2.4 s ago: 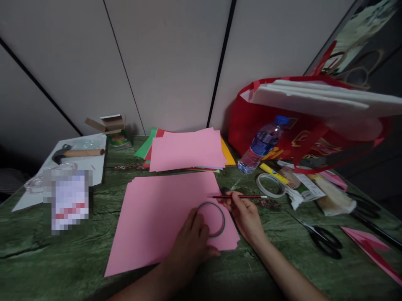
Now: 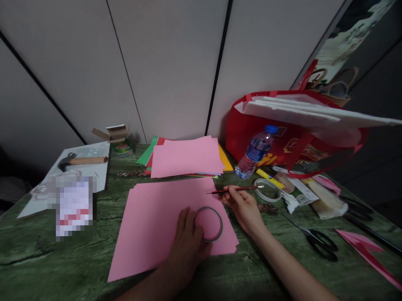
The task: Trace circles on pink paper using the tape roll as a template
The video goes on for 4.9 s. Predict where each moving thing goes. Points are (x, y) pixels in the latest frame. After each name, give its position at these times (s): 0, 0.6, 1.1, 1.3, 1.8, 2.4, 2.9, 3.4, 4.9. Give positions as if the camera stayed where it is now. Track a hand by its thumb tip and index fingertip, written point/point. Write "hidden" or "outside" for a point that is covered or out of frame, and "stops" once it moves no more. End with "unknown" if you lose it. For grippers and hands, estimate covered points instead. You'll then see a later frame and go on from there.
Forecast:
red pencil: (234, 190) (229, 185) stops
left hand: (201, 241)/(201, 236) (207, 238)/(200, 236) (207, 239)/(201, 235) (206, 239)/(201, 235) (204, 235)/(203, 225) (203, 234)/(201, 230) (202, 235)/(200, 228) (203, 234)/(201, 224) (202, 234)/(202, 224)

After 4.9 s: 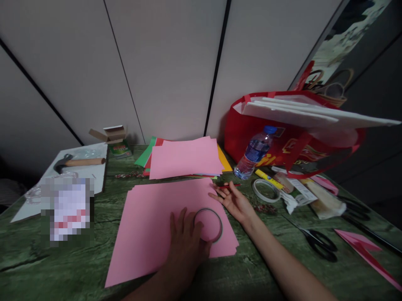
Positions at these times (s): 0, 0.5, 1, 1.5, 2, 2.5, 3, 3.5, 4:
red pencil: (226, 186) (228, 186) (225, 188) (223, 191) (221, 191) (220, 191) (206, 186) (202, 187) (212, 187)
left hand: (202, 236)/(202, 226) (205, 239)/(204, 229) (209, 240)/(207, 239) (209, 241)/(208, 240) (209, 239)/(207, 239) (210, 240)/(207, 238) (213, 234)/(217, 222) (215, 239)/(220, 224) (213, 238)/(219, 223)
right hand: (230, 182)/(227, 186) (230, 181)/(221, 179) (227, 183)/(222, 185) (220, 190)/(219, 192) (217, 191)/(214, 193) (215, 189)/(213, 195) (201, 190)/(201, 190) (197, 193)/(198, 194) (205, 189)/(210, 193)

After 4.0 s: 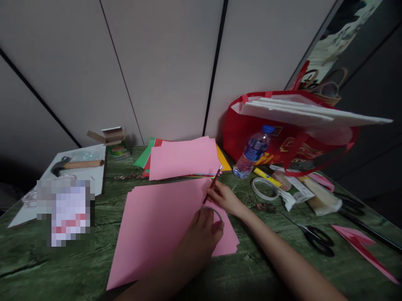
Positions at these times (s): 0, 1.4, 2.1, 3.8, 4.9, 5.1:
red pencil: (212, 186) (253, 211) (252, 219) hidden (247, 277) (253, 264)
left hand: (214, 237)/(220, 222) (216, 239)/(220, 232) (214, 238)/(220, 232) (211, 228)/(219, 231) stops
right hand: (206, 189)/(210, 193) (246, 211)/(239, 211) (243, 218)/(239, 224) unknown

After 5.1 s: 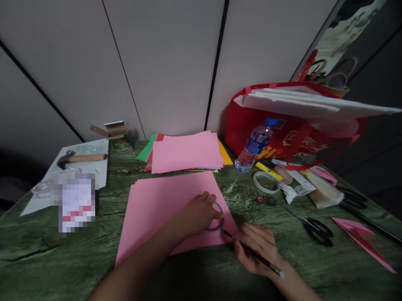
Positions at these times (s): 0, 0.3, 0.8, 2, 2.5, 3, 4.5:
red pencil: (251, 251) (264, 231) (212, 171) (183, 195) (182, 199) (180, 200) (203, 178)
left hand: (213, 217)/(219, 222) (213, 216)/(218, 221) (211, 222)/(215, 222) (210, 222)/(215, 220) (208, 225)/(217, 219) (210, 226)/(222, 221) (201, 234)/(206, 226)
right hand: (237, 239)/(232, 242) (250, 224)/(245, 227) (209, 173)/(208, 168) (185, 205)/(181, 205) (183, 203)/(175, 205) (178, 201)/(169, 202) (202, 171)/(201, 174)

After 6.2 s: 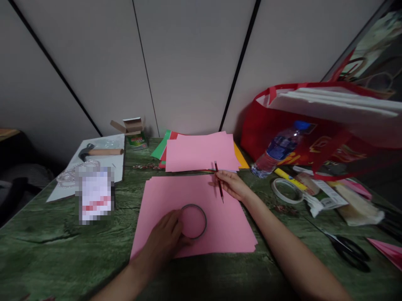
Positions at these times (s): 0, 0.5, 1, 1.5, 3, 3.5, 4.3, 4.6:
red pencil: (219, 182) (219, 182) (213, 177) (191, 175) (195, 181) (207, 187) (227, 208) (229, 218)
left hand: (191, 237)/(183, 228) (192, 236)/(193, 222) (183, 234)/(204, 222) (181, 234)/(203, 219) (189, 236)/(206, 223) (189, 232)/(207, 223) (192, 229)/(205, 225) (196, 230)/(204, 227)
right hand: (217, 174)/(217, 179) (217, 174)/(217, 179) (213, 169)/(215, 174) (191, 174)/(190, 166) (195, 180)/(192, 169) (206, 188)/(205, 187) (224, 209)/(220, 210) (224, 217)/(217, 221)

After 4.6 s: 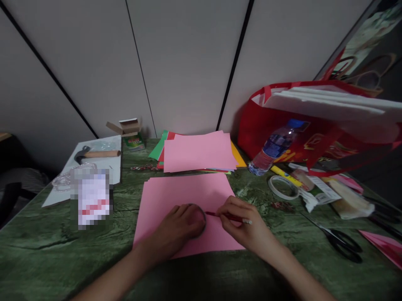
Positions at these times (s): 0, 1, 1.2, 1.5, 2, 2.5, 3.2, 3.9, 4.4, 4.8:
red pencil: (227, 217) (234, 243) (234, 245) (232, 252) (224, 260) (216, 268) (212, 273) (189, 177) (162, 201) (163, 200)
left hand: (196, 229)/(203, 226) (200, 231)/(204, 229) (200, 231)/(204, 228) (200, 232)/(203, 229) (199, 231)/(202, 230) (197, 232)/(206, 229) (196, 230)/(202, 231) (191, 232)/(200, 235) (191, 229)/(201, 227) unknown
right hand: (223, 216)/(216, 220) (227, 247)/(221, 252) (227, 246)/(218, 251) (227, 255)/(219, 261) unknown

